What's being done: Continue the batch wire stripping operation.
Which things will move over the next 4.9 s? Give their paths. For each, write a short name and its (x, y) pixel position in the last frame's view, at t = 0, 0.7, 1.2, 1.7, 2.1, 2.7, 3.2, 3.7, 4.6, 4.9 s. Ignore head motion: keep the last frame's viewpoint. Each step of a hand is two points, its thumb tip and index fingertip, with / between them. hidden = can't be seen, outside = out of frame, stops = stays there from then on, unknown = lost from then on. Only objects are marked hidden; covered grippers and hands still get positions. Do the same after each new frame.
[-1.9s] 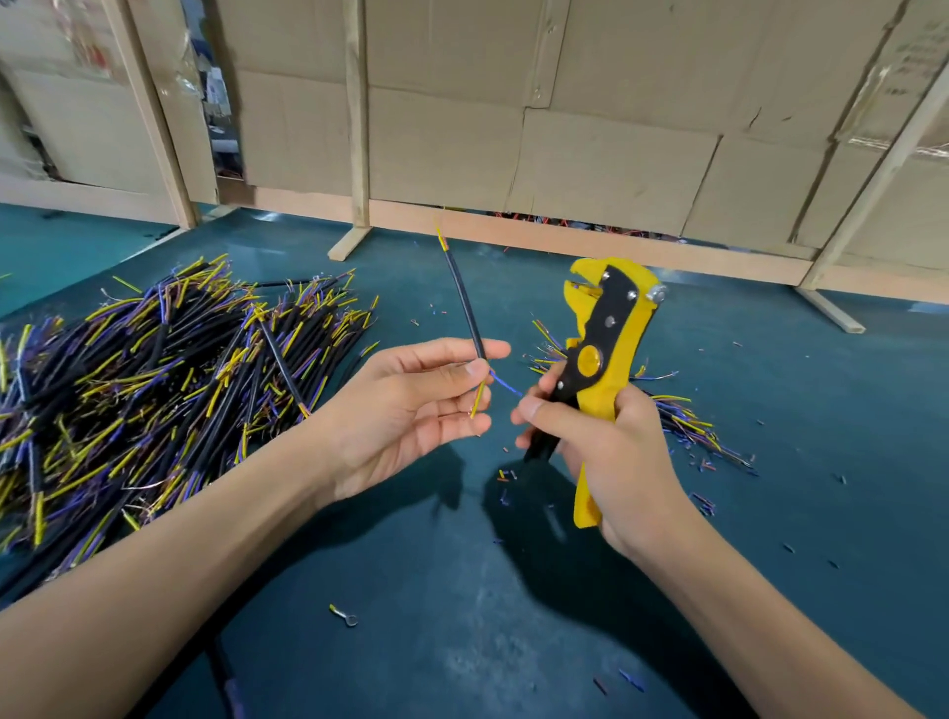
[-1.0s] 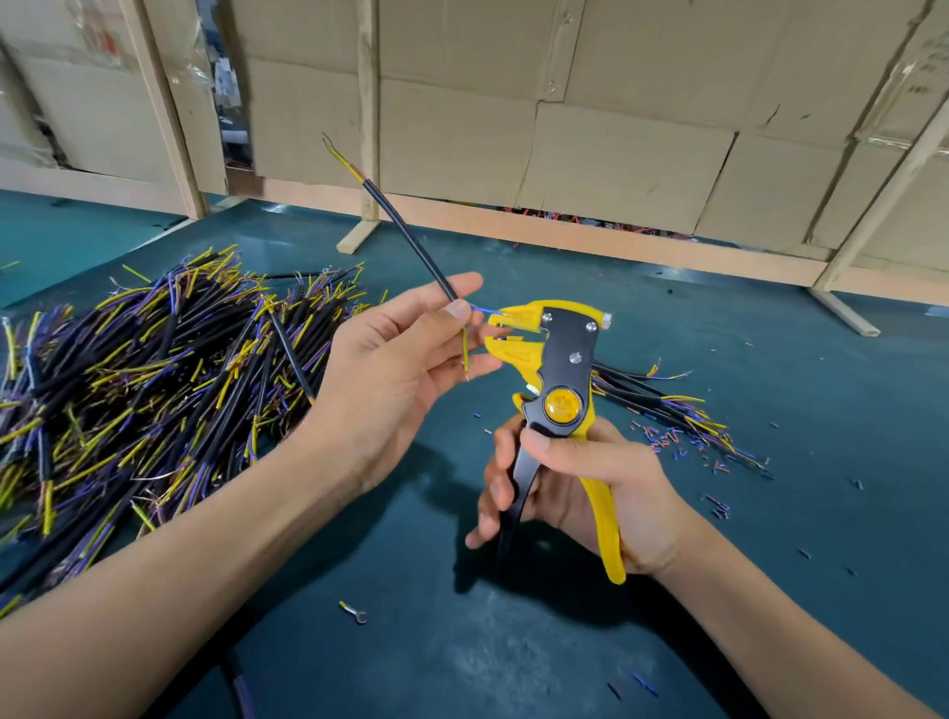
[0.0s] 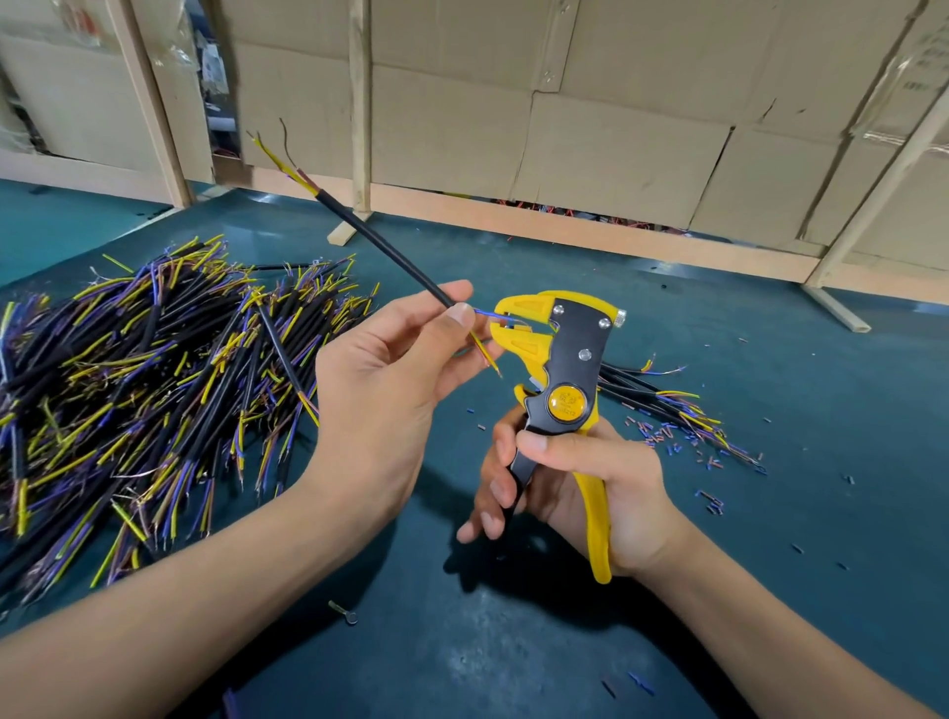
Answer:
yellow and black wire stripper: (566, 403) (572, 402) (576, 402) (581, 390) (586, 384) (591, 371) (607, 364) (638, 355) (556, 406) (559, 404)
short black three-core cable: (383, 245) (382, 254) (381, 256) (382, 269) (305, 230) (419, 305) (425, 308) (400, 337) (368, 327) (367, 332)
left hand: (458, 317)/(468, 301) (462, 322)/(471, 317) (466, 324)/(476, 324) (459, 328)/(476, 323) (405, 268)/(411, 257) (495, 351)/(500, 338) (497, 361)/(502, 373) (491, 344)/(495, 334) (456, 308)/(460, 297) (458, 310)/(462, 305)
right hand: (507, 446)/(499, 459) (515, 448)/(510, 461) (521, 454)/(516, 469) (544, 453)/(538, 469) (534, 440)/(523, 443) (527, 387)/(504, 400) (538, 392)/(533, 384) (572, 371)/(542, 371) (494, 431)/(445, 448) (494, 429)/(459, 453)

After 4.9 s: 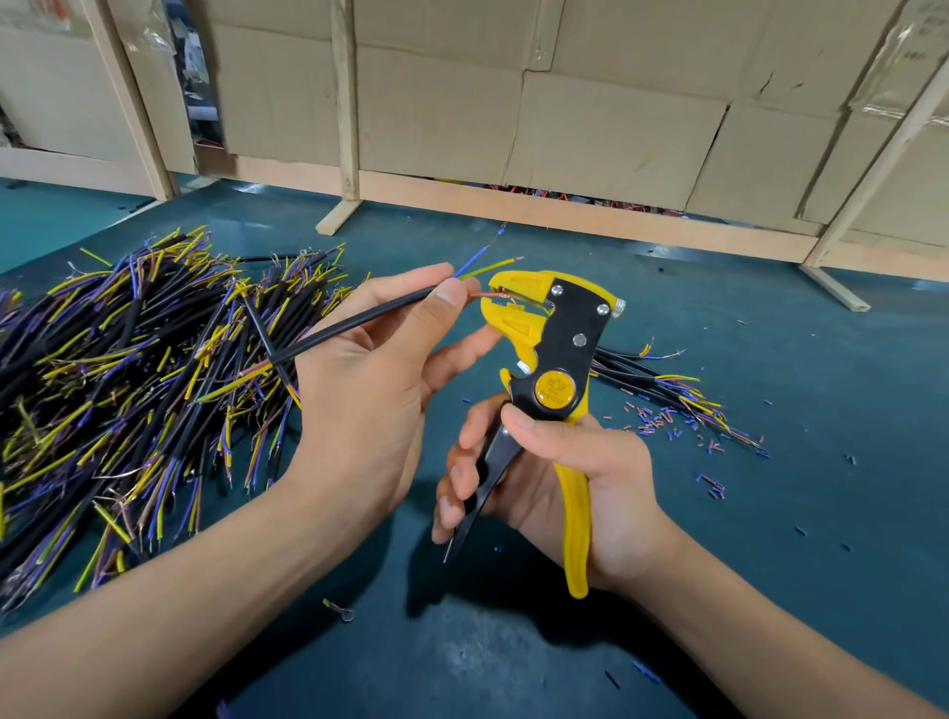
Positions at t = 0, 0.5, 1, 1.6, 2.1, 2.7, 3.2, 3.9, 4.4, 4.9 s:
yellow and black wire stripper: (555, 390) (551, 391) (552, 394) (556, 400) (562, 400) (573, 384) (634, 356) (623, 346) (639, 334) (641, 343)
short black three-core cable: (353, 320) (345, 320) (345, 330) (339, 319) (336, 327) (340, 304) (249, 278) (377, 304) (385, 318) (363, 336)
left hand: (448, 295)/(452, 290) (446, 291)/(446, 288) (447, 293)/(446, 291) (448, 288)/(449, 283) (453, 283)/(453, 279) (446, 292)/(457, 293) (375, 263)/(372, 268) (476, 322)/(478, 324) (480, 333)/(494, 340) (473, 341)/(481, 340)
right hand: (488, 418)/(452, 444) (486, 417)/(453, 447) (488, 426)/(459, 453) (490, 443)/(477, 464) (501, 454)/(492, 471) (533, 453)/(524, 470) (574, 408)/(558, 416) (526, 385)/(536, 367) (533, 372)/(557, 353) (540, 369)/(560, 351)

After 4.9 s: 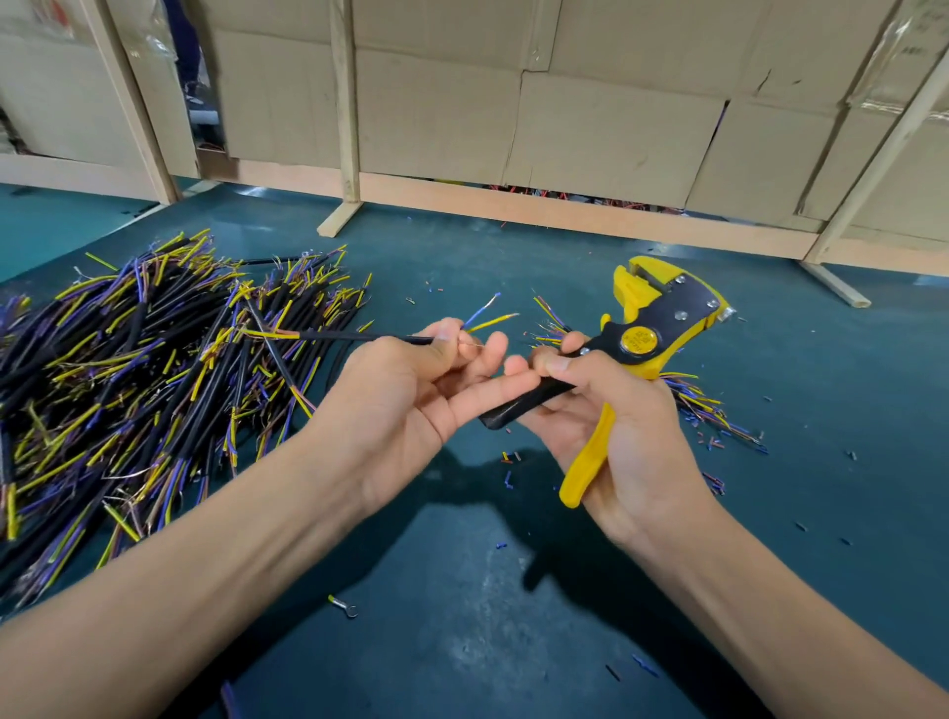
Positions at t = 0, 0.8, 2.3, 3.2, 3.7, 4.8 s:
yellow and black wire stripper: (639, 341) (645, 337) (784, 311) (638, 350) (615, 352) (604, 395)
short black three-core cable: (365, 336) (393, 316) (480, 276) hidden hidden hidden
left hand: (473, 341)/(480, 339) (483, 354)/(486, 365) (530, 300)/(524, 339) (372, 332)/(319, 305) (347, 342)/(330, 322) (459, 306)/(470, 281)
right hand: (539, 367)/(559, 349) (547, 365)/(572, 353) (692, 307)/(715, 321) (653, 393)/(659, 367) (632, 388)/(638, 356) (540, 401)/(530, 411)

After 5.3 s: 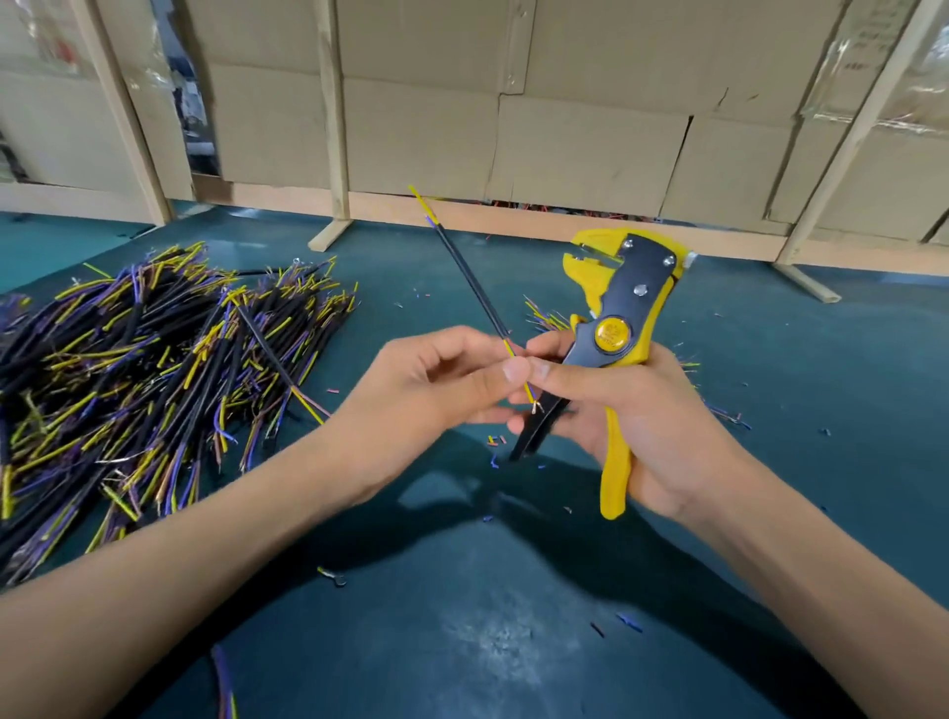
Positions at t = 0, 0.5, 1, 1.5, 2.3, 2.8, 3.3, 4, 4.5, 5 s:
yellow and black wire stripper: (612, 335) (602, 344) (626, 330) (638, 328) (574, 366) (548, 360) (550, 370) (549, 372) (545, 370) (554, 378)
short black three-core cable: (473, 282) (431, 299) (438, 317) (459, 291) (358, 272) (331, 257) (337, 256) (328, 245) (348, 254) (357, 272)
left hand: (518, 374)/(521, 369) (505, 363)/(504, 370) (502, 381)/(510, 386) (491, 377)/(516, 381) (448, 313)/(456, 336) (439, 294)/(456, 309) (434, 286)/(453, 303) (444, 289)/(458, 309) (460, 301)/(463, 318) (464, 300)/(466, 339)
right hand: (529, 376)/(527, 361) (524, 397)/(534, 372) (544, 358)/(555, 347) (552, 353)/(566, 339) (558, 398)/(527, 396) (516, 375)/(461, 346) (516, 384)/(475, 368) (491, 401)/(454, 414) (486, 400)/(460, 422) (488, 412)/(481, 436)

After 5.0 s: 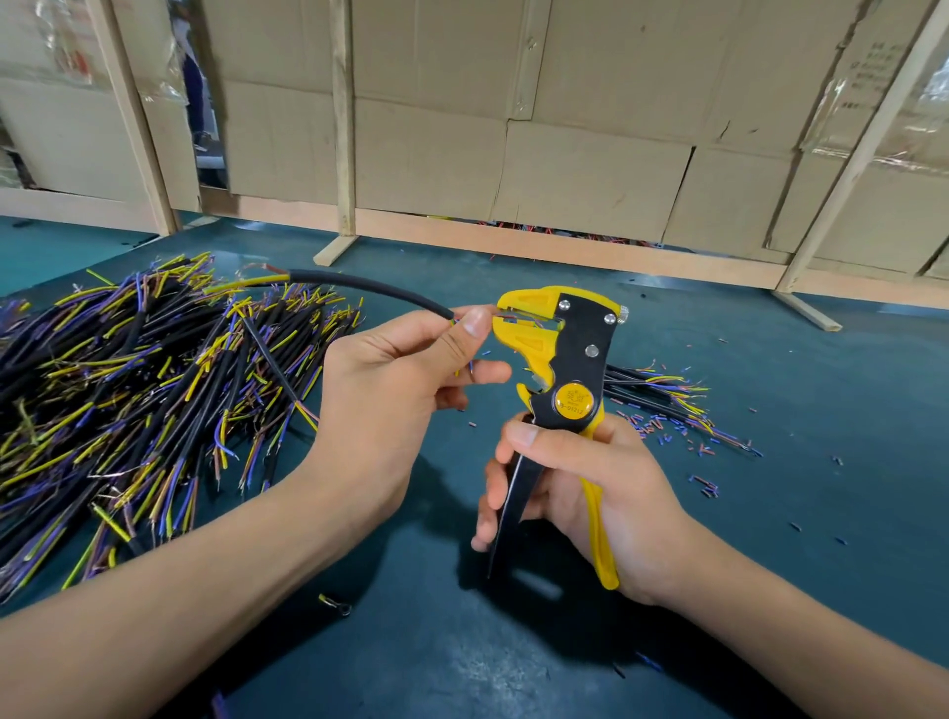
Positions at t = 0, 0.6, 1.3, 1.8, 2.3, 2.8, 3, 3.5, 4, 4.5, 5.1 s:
yellow and black wire stripper: (574, 400) (582, 404) (589, 407) (584, 409) (584, 409) (588, 410) (592, 409) (602, 396) (601, 394) (591, 398) (585, 400)
short black three-core cable: (374, 286) (354, 274) (356, 273) (379, 281) (360, 281) (363, 280) (364, 279) (387, 263) (380, 272) (354, 368) (324, 314)
left hand: (483, 317)/(482, 357) (479, 310)/(492, 343) (482, 314)/(493, 334) (484, 310)/(497, 323) (483, 312)/(491, 320) (495, 309)/(496, 314) (492, 313)/(496, 319) (496, 335)/(490, 357) (500, 324)/(491, 335) (484, 317)/(465, 325) (441, 282)/(462, 301)
right hand: (505, 433)/(496, 458) (510, 437)/(501, 459) (524, 448)/(514, 471) (516, 446)/(507, 466) (514, 449)/(505, 469) (522, 449)/(507, 476) (526, 454)/(514, 482) (549, 452)/(553, 486) (549, 447)/(549, 481) (539, 448)/(539, 484) (516, 438)/(502, 462)

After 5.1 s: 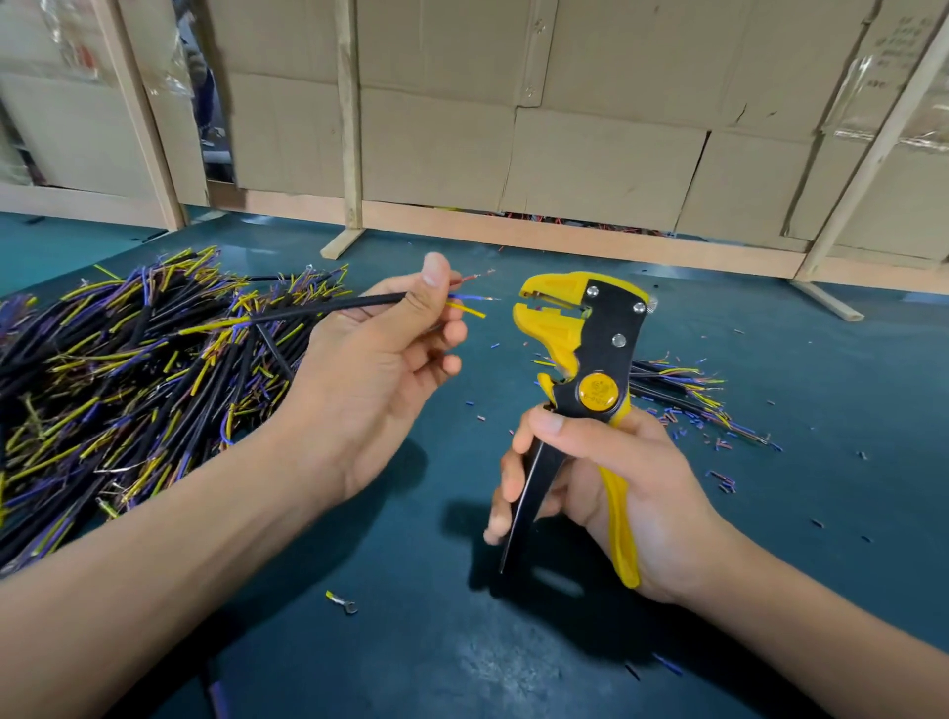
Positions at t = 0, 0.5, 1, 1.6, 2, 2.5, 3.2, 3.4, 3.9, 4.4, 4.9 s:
yellow and black wire stripper: (598, 393) (589, 397) (588, 399) (594, 403) (600, 401) (613, 390) (621, 380) (614, 381) (651, 373) (679, 350) (756, 323)
short black three-core cable: (328, 305) (353, 299) (348, 297) (356, 326) (360, 327) (366, 326) (376, 301) (384, 313) (284, 252) (416, 220) hidden
left hand: (448, 271)/(469, 290) (479, 300)/(483, 291) (492, 293)/(484, 287) (495, 308)/(498, 301) (498, 314)/(501, 307) (504, 304)/(502, 302) (487, 308)/(506, 308) (487, 315)/(502, 312) (418, 255)/(427, 253) (478, 276)/(488, 317) (585, 360)/(580, 299)
right hand: (526, 432)/(512, 457) (516, 430)/(503, 455) (515, 434)/(506, 457) (517, 446)/(512, 467) (530, 453)/(528, 478) (556, 450)/(564, 482) (569, 436)/(571, 475) (564, 437)/(570, 476) (597, 426)/(595, 452) (597, 374)/(575, 389) (678, 331)/(662, 357)

